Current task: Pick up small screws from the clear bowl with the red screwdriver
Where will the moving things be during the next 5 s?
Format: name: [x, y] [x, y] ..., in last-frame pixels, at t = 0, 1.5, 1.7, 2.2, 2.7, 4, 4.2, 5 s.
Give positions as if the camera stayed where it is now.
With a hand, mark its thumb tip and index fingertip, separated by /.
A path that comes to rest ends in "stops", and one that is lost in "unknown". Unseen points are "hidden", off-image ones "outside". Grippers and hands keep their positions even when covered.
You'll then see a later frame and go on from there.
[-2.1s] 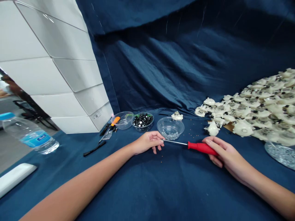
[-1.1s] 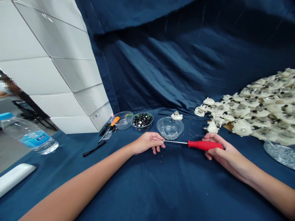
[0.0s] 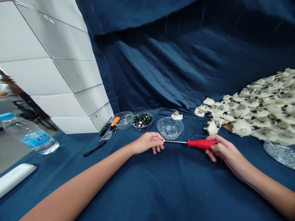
red-handled screwdriver: [194, 143] [193, 142] [194, 146] [193, 148] [191, 149] [192, 155] [191, 150] [191, 146]
small black screw part: [163, 141] [159, 135] hidden hidden hidden hidden hidden hidden
small black screw part: hidden hidden hidden hidden hidden [153, 140] [153, 140] [158, 147]
left hand: [165, 144]/[165, 142] [161, 138]/[162, 135] [148, 123]/[148, 120] [135, 121]/[136, 120] [135, 125]/[134, 123] [158, 144]/[154, 141] [158, 143]/[154, 141] [162, 151]/[160, 148]
right hand: [208, 143]/[207, 143] [207, 136]/[215, 157] [206, 137]/[215, 157] [204, 139]/[211, 155] [203, 143]/[210, 157] [204, 145]/[195, 147] [203, 143]/[195, 144] [206, 142]/[195, 140]

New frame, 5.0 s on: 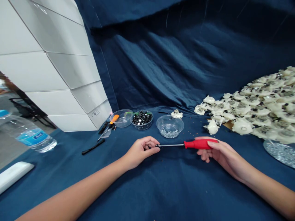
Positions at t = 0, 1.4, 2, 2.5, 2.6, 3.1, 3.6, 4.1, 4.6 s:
right hand: [206, 141]/[195, 139] [206, 141]/[195, 139] [204, 146]/[196, 140] [203, 140]/[199, 143] [203, 140]/[198, 141] [204, 138]/[199, 145] [202, 142]/[200, 144] [205, 140]/[197, 137] [206, 136]/[197, 144]

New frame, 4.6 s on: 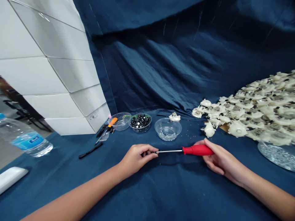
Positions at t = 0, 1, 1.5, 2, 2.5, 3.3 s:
right hand: [203, 139]/[195, 146] [202, 141]/[197, 145] [202, 141]/[196, 142] [202, 140]/[194, 141] [202, 143]/[196, 139] [200, 145]/[196, 142]

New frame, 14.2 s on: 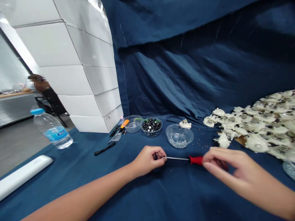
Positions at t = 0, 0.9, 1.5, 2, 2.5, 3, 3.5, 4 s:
red-handled screwdriver: [195, 160] [200, 155] [200, 156] stops
left hand: [167, 161]/[166, 162] [170, 158]/[170, 157] [168, 156]/[168, 154] [169, 157]/[169, 155] [169, 158]/[170, 156] [168, 157]/[170, 154] stops
right hand: [209, 167]/[208, 164] [213, 148]/[206, 149] [212, 153]/[209, 149] [214, 146]/[207, 157] [213, 147]/[208, 154] [214, 155]/[209, 144] [218, 150]/[206, 145] [213, 152]/[208, 158]

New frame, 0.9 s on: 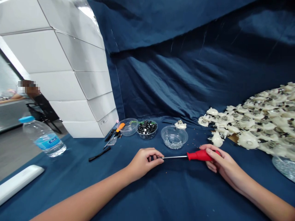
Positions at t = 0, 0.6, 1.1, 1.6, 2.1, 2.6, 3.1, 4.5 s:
right hand: [205, 148]/[199, 149] [204, 153]/[202, 149] [206, 146]/[201, 157] [205, 147]/[201, 154] [206, 154]/[202, 144] [209, 150]/[199, 145] [204, 152]/[201, 158] [205, 147]/[205, 157]

